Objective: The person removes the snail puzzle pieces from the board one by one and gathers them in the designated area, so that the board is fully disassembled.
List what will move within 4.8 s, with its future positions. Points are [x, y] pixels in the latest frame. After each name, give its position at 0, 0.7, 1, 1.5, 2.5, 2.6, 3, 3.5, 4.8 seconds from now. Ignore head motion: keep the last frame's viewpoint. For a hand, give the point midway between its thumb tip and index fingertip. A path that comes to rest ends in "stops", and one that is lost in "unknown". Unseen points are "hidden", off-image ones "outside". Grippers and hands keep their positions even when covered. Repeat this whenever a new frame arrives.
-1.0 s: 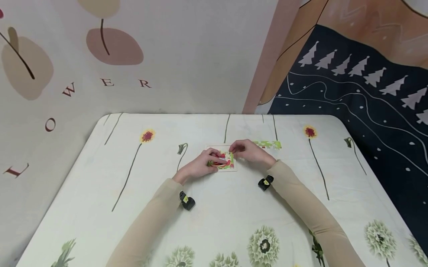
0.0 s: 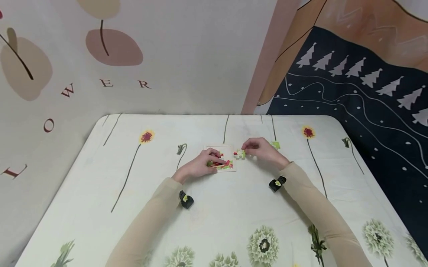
green and white puzzle piece with red spot: [239, 154] [256, 153] [264, 153] [273, 152] [277, 154] [277, 153] [277, 155] [277, 155] hidden
right hand: [238, 150] [254, 149] [262, 149] [271, 148] [275, 149] [274, 149] [274, 150] [274, 150] [246, 146]

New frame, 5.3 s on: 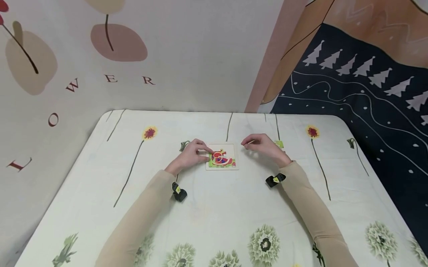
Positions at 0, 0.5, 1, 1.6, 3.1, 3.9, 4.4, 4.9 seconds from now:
red, yellow and purple snail-shell puzzle piece: [222, 156] [222, 156] [222, 156] [222, 155] [222, 155] [225, 152] [232, 151] [242, 150]
right hand: [238, 145] [227, 148] [219, 150] [217, 154] [218, 151] [220, 147] [229, 145] [239, 144]

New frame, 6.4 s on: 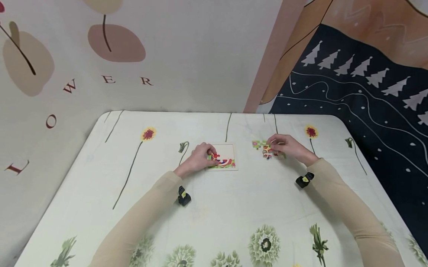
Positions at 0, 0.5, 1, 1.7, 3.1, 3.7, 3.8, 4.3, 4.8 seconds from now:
left hand: [211, 160] [211, 160] [211, 160] [210, 159] [205, 165] stops
right hand: [263, 146] [265, 146] [265, 148] [263, 146] [224, 152] [213, 151] stops

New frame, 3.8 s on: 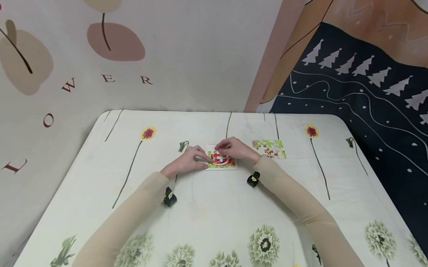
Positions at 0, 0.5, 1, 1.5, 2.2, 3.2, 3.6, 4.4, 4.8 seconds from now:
green and red snail puzzle piece: [213, 156] [214, 155] [214, 155] [214, 155] [214, 154] [229, 151] [241, 150] [259, 151] [259, 152]
right hand: [212, 151] [211, 152] [211, 152] [210, 153] [209, 152] [225, 149] [236, 148] [254, 149] [255, 150]

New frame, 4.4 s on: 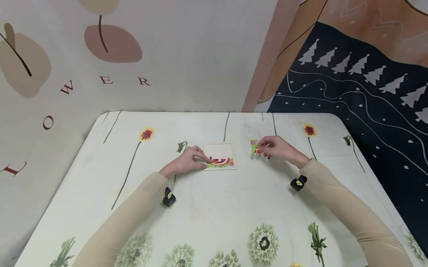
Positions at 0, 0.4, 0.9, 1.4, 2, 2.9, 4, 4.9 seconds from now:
left hand: [203, 165] [202, 165] [203, 165] [202, 165] [202, 165] [212, 159] [215, 163] [214, 162]
right hand: [252, 149] [253, 149] [253, 150] [253, 150] [254, 148] [243, 150] [225, 157] [225, 158]

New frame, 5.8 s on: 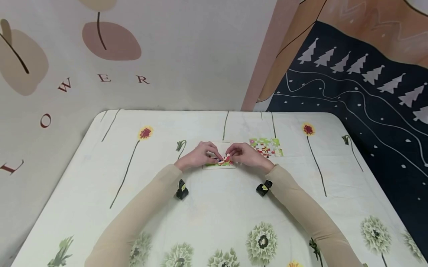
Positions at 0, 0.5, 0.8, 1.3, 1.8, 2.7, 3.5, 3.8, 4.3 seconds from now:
green and pink corner puzzle piece: [227, 159] [232, 158] [237, 156] [249, 151] [257, 149] [274, 154] [282, 158] stops
right hand: [223, 157] [228, 154] [232, 152] [243, 147] [252, 145] [268, 151] [275, 156] stops

